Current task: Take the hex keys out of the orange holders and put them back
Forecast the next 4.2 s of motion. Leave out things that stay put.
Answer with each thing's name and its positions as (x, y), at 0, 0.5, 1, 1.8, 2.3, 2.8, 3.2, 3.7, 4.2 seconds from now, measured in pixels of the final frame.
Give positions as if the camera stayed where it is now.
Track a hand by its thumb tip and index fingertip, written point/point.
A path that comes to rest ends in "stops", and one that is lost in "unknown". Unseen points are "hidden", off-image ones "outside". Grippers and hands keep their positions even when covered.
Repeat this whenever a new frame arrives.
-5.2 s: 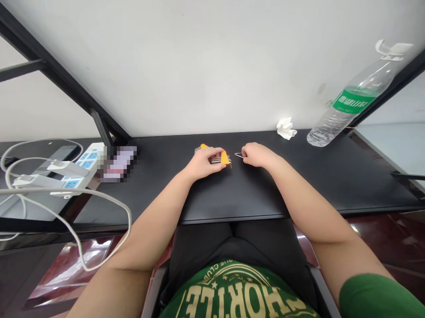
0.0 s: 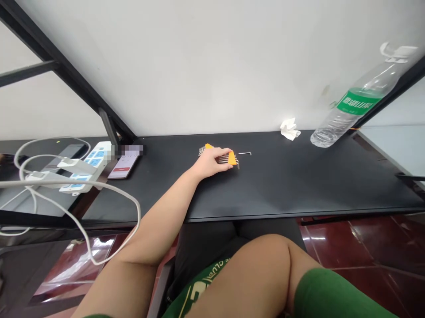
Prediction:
left hand: (233, 168)/(233, 154) (232, 168)/(234, 155) (229, 162)/(229, 155) (234, 167)/(235, 155) (230, 166)/(232, 156) (229, 170)/(231, 160) (229, 170)/(232, 162) stops

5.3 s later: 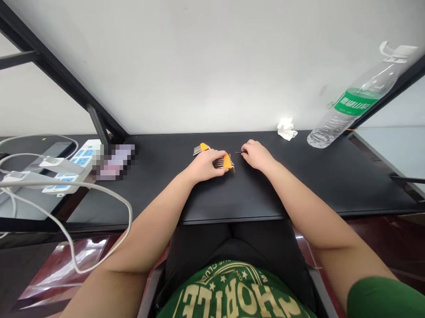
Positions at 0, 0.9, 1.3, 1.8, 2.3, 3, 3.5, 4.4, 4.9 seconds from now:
orange hex key holder: (227, 162) (226, 161) (227, 161) (227, 162) (229, 163) (226, 165) (224, 162) (239, 145) (239, 145)
orange hex key holder: (204, 147) (204, 147) (204, 147) (204, 147) (204, 147) (204, 147) (203, 147) (220, 157) (223, 156)
tiny silver hex key: (239, 153) (233, 152) (232, 154) (232, 156) (230, 156) hidden hidden hidden hidden
left hand: (226, 170)/(228, 161) (225, 169)/(225, 163) (225, 169)/(226, 160) (226, 170)/(228, 161) (228, 171)/(230, 160) (227, 171)/(225, 167) (204, 150)/(202, 142) (222, 165)/(220, 153) (223, 163)/(225, 151)
right hand: (244, 153)/(241, 154) (241, 155)/(238, 157) (240, 156)/(237, 160) (239, 154)/(235, 161) (232, 158)/(230, 157) (229, 165)/(230, 159) (228, 164)/(225, 162) (227, 157)/(224, 152) (226, 159)/(232, 162)

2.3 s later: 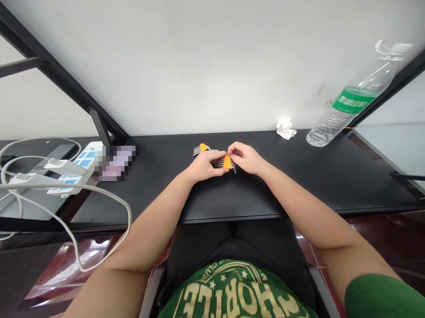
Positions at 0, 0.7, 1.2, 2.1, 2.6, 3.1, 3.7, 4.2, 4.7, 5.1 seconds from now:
orange hex key holder: (227, 163) (225, 165) (223, 161) (237, 144) stops
orange hex key holder: (203, 147) (203, 147) (202, 147) (219, 157) (222, 156) (222, 156) (220, 155) (219, 153) (220, 158) (211, 155)
left hand: (227, 170)/(229, 159) (226, 170)/(224, 167) (204, 150)/(202, 142) (222, 165)/(220, 153) (223, 163)/(224, 150) (223, 164)/(223, 155) (221, 162)/(221, 154) (221, 161)/(220, 154) (222, 166)/(222, 158) (213, 162)/(210, 159)
right hand: (231, 158)/(229, 157) (228, 164)/(229, 158) (228, 164)/(224, 161) (226, 156)/(223, 152) (225, 158)/(231, 161) (226, 158)/(232, 159) (227, 145)/(226, 158) (229, 143)/(237, 150) (232, 155)/(237, 161) (230, 153)/(241, 160)

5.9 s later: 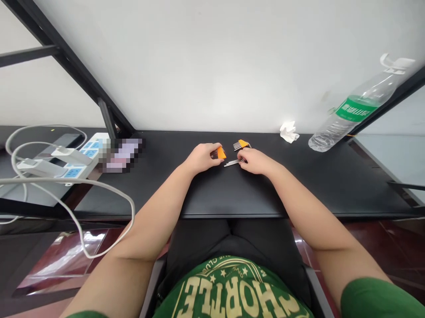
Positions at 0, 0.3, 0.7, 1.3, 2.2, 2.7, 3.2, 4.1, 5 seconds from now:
orange hex key holder: (221, 154) (227, 155) (231, 160) (226, 156) (219, 155) stops
bunch of small hex keys: hidden hidden (236, 155) (233, 150) (234, 162) (232, 164) stops
left hand: (222, 161)/(222, 154) (228, 162)/(230, 151) (233, 168)/(235, 159) (225, 164)/(223, 157) (219, 163)/(216, 157) stops
right hand: (242, 163)/(240, 163) (232, 160)/(230, 158) (230, 157)/(237, 163) (234, 148)/(240, 155) (239, 158)/(245, 164) (234, 168)/(236, 165) (239, 161)/(238, 164) (241, 159)/(238, 163) (243, 162)/(236, 167)

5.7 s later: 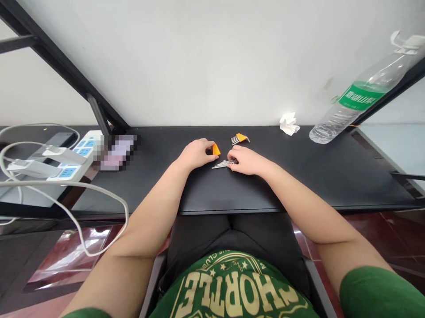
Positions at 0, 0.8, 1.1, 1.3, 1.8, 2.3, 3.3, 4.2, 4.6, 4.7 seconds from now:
orange hex key holder: (241, 138) (228, 147) (223, 146) (224, 145) (227, 147) stops
left hand: (217, 157)/(215, 152) (227, 155)/(224, 143) (225, 153)/(224, 145) (226, 152)/(226, 145) unknown
right hand: (230, 166)/(230, 163) (234, 151)/(236, 151) (230, 151)/(229, 149) (230, 148)/(226, 147) (232, 149)/(226, 135) (234, 145)/(233, 146) (235, 139)/(235, 149) (237, 140)/(240, 146) stops

